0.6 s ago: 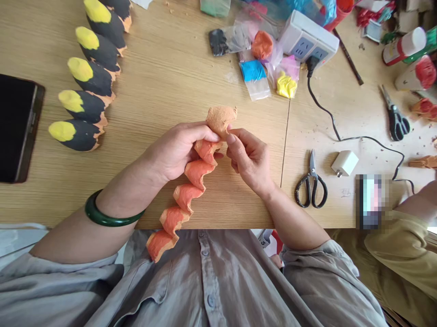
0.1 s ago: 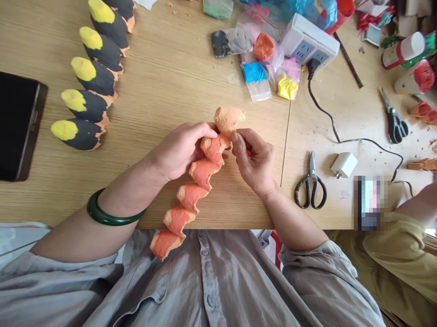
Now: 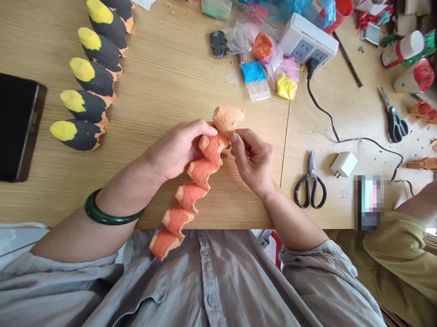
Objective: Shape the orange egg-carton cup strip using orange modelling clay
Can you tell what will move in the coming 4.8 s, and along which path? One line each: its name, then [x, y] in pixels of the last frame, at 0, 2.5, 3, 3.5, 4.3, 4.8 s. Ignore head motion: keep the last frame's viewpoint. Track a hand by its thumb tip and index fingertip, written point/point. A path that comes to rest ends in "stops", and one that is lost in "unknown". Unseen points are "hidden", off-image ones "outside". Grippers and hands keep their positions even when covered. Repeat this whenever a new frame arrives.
left hand: [219, 130]/[212, 140] [226, 128]/[214, 135] [221, 136]/[216, 135] [221, 141]/[226, 131] [221, 143]/[219, 136] [215, 153]/[219, 144]
right hand: [231, 133]/[224, 146] [227, 131]/[223, 145] [229, 128]/[225, 144] [231, 126]/[225, 142] [225, 128]/[226, 148] [220, 133]/[223, 149]

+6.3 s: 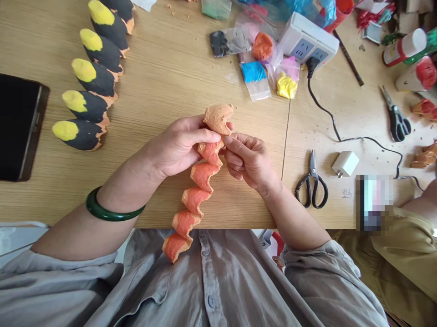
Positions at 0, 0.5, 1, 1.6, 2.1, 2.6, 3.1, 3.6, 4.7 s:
right hand: [215, 126]/[227, 150] [216, 125]/[233, 152] [216, 129]/[238, 154] [220, 127]/[234, 152] [218, 127]/[233, 156] [221, 144]/[230, 162] [216, 146]/[226, 162] [218, 127]/[233, 157] [221, 114]/[235, 154]

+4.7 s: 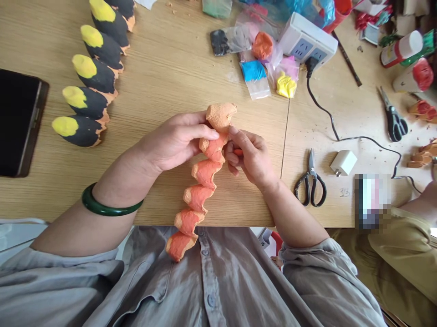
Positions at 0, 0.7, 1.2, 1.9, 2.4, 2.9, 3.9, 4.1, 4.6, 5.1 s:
orange egg-carton cup strip: [202, 183] [180, 167] [202, 161] [206, 164] stops
small piece of orange modelling clay: [238, 153] [235, 137] [233, 127] [234, 127] [230, 129] [231, 128] [231, 128] [230, 129] [229, 131] [235, 132]
left hand: [221, 135]/[227, 127] [202, 112]/[196, 105] [211, 102]/[198, 88] [197, 94]/[200, 79] [224, 129]/[232, 130] [226, 126]/[228, 128] [229, 123]/[227, 128] [225, 122]/[227, 126] [232, 128]/[226, 129] [227, 115]/[225, 116]
right hand: [222, 110]/[235, 151] [234, 111]/[235, 121] [225, 123]/[230, 125] [228, 116]/[224, 135] [234, 112]/[233, 145] [226, 115]/[229, 143] [228, 118]/[227, 135] [223, 118]/[228, 133] [222, 125]/[226, 130] [227, 119]/[226, 129]

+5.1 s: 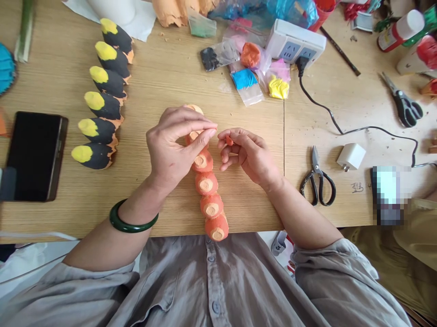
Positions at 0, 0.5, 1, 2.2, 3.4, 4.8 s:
left hand: [218, 127]/[217, 127] [219, 128]/[220, 129] [227, 136]/[226, 136] unknown
right hand: [220, 130]/[221, 139] [227, 120]/[220, 133] [216, 138]/[232, 149] [217, 126]/[218, 141] [229, 134]/[218, 131] [215, 124]/[234, 151]

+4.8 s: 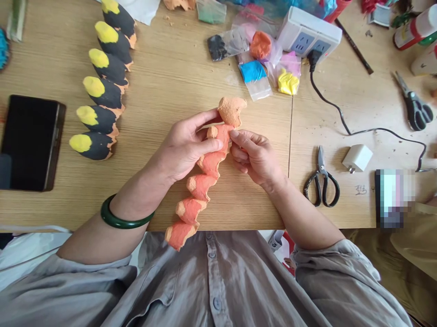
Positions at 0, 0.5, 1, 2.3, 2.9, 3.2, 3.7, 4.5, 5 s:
orange egg-carton cup strip: [207, 174] [206, 167] [206, 163] [208, 166] [213, 169] [214, 162] [205, 163] [211, 163] [205, 153]
left hand: [226, 146]/[231, 114] [230, 137]/[225, 99] [232, 137]/[223, 102] [240, 131]/[233, 116] [237, 129]/[234, 117] [233, 127]/[232, 109] [233, 122]/[228, 118] [230, 118]/[222, 108] [213, 107]/[204, 88]
right hand: [223, 117]/[240, 148] [229, 140]/[221, 142] [228, 134]/[223, 140] [228, 115]/[243, 145] [233, 102]/[248, 139] [236, 117]/[244, 140] [229, 121]/[241, 151] [230, 109]/[246, 141] [222, 128]/[221, 127]

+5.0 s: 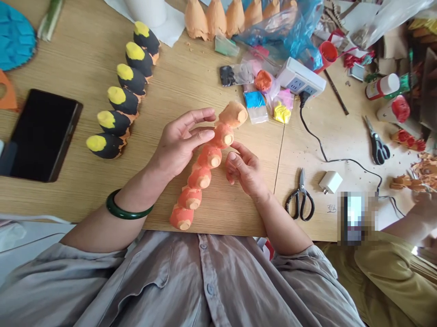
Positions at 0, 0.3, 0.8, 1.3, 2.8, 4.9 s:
orange egg-carton cup strip: [208, 165] [211, 169] [207, 169] [206, 171] [208, 172] [199, 152]
left hand: [220, 131]/[214, 113] [221, 136]/[222, 123] [221, 130]/[220, 124] [218, 137]/[217, 129] [222, 126]/[221, 130] [217, 122]/[215, 102]
right hand: [225, 150]/[223, 144] [225, 148]/[223, 149] [236, 144]/[227, 143] [232, 145]/[226, 150] [226, 146]/[227, 155] [232, 137]/[232, 149]

